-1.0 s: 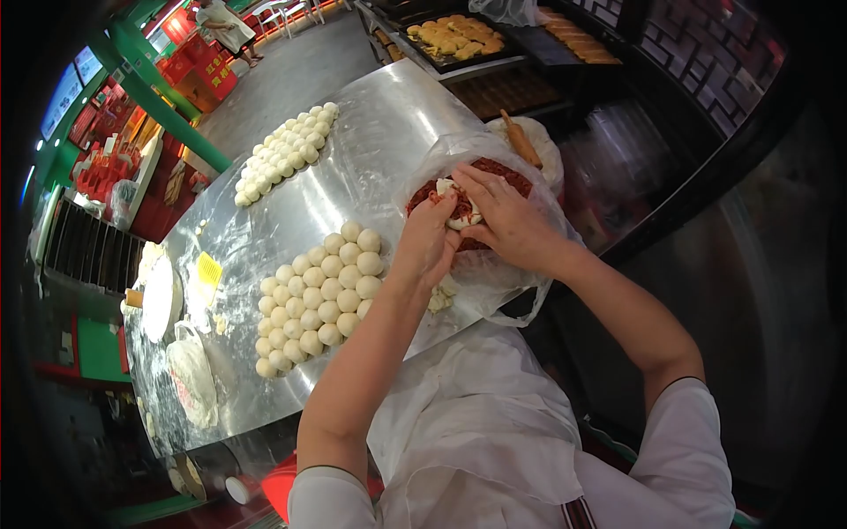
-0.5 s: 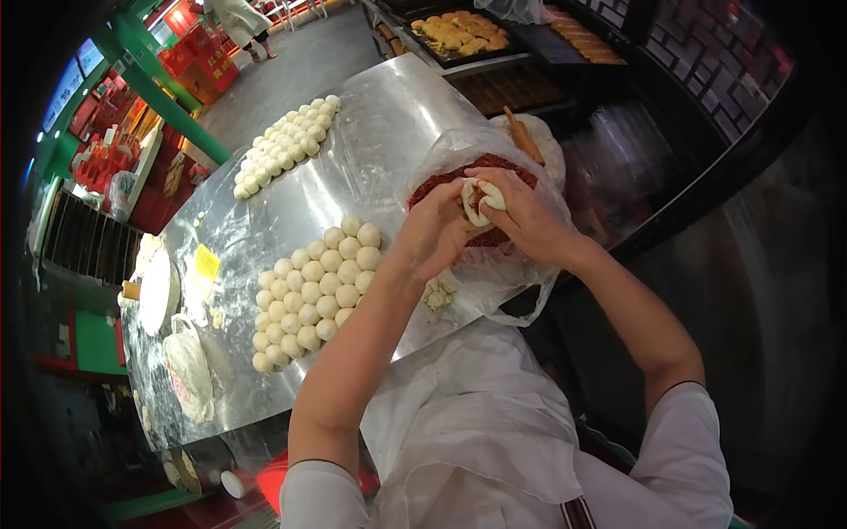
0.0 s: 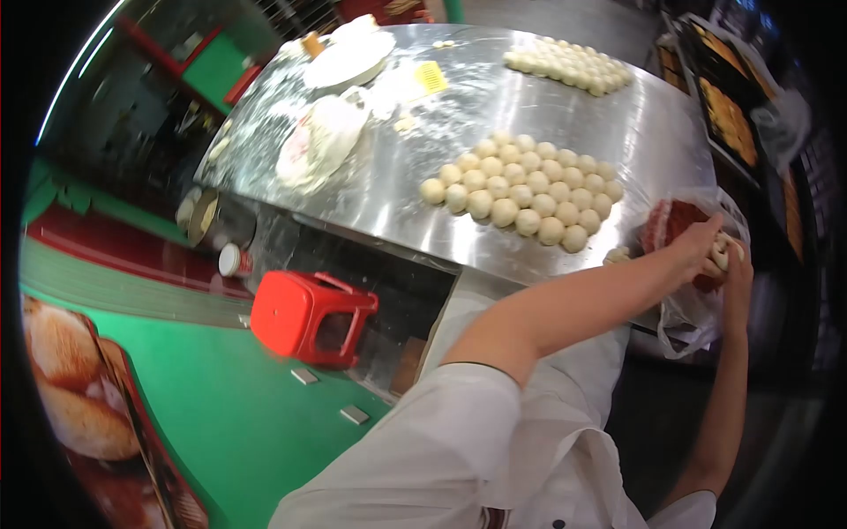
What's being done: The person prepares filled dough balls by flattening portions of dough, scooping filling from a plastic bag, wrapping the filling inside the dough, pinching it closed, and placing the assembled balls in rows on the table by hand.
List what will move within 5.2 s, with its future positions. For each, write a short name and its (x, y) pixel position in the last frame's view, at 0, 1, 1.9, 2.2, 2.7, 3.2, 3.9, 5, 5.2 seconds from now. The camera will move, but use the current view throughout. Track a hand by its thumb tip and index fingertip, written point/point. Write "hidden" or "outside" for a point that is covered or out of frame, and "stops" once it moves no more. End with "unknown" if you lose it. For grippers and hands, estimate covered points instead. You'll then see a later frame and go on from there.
filled dough ball: (719, 254) (707, 188) hidden hidden (588, 239) (576, 268) hidden (624, 177) (624, 177)
clump of dough scraps: (617, 258) (617, 258) (617, 258) (617, 258) (617, 258) (617, 258) (617, 258) (433, 176) (377, 138)
left hand: (718, 218)/(729, 242) (703, 181)/(708, 187) (639, 124)/(673, 152) (597, 117)/(647, 153) (588, 194)/(609, 207) (598, 230)/(595, 265) (632, 190)/(615, 176) (404, 151)/(440, 156) (370, 125)/(370, 126)
right hand: (733, 248)/(721, 240) (699, 187)/(679, 185) (628, 182)/(624, 177) (668, 147)/(660, 175) (626, 199)/(621, 183) (603, 248)/(605, 248) (610, 270)/(625, 249) (565, 230)/(569, 205) (610, 266)/(615, 249)

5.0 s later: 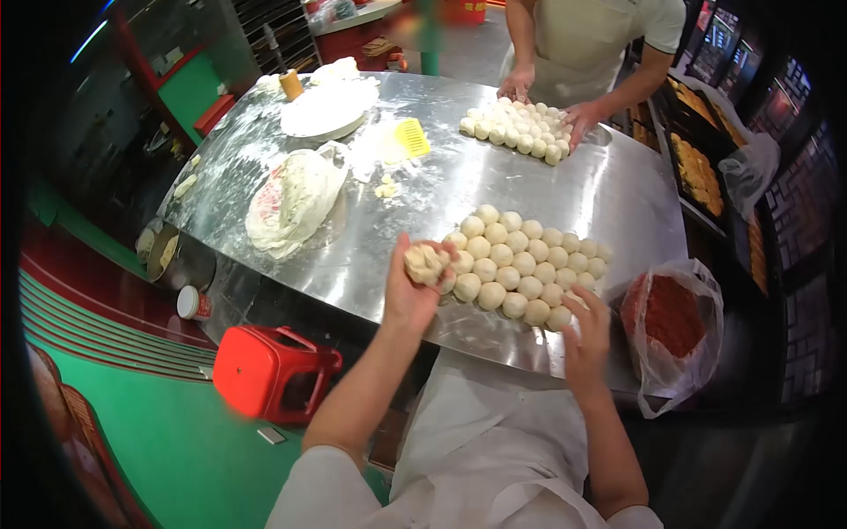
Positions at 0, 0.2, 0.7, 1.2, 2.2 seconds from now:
clump of dough scraps: (425, 263) (359, 206) (381, 193) (357, 206) (357, 206)
left hand: (397, 236)/(435, 244) (354, 194)/(353, 193) (387, 204)/(383, 182) (361, 267)/(357, 249) (372, 255)/(363, 233)
right hand: (561, 325)/(566, 301) (593, 343)/(597, 327) (597, 342)/(602, 328) (601, 343)/(603, 331) (592, 351)/(598, 328)

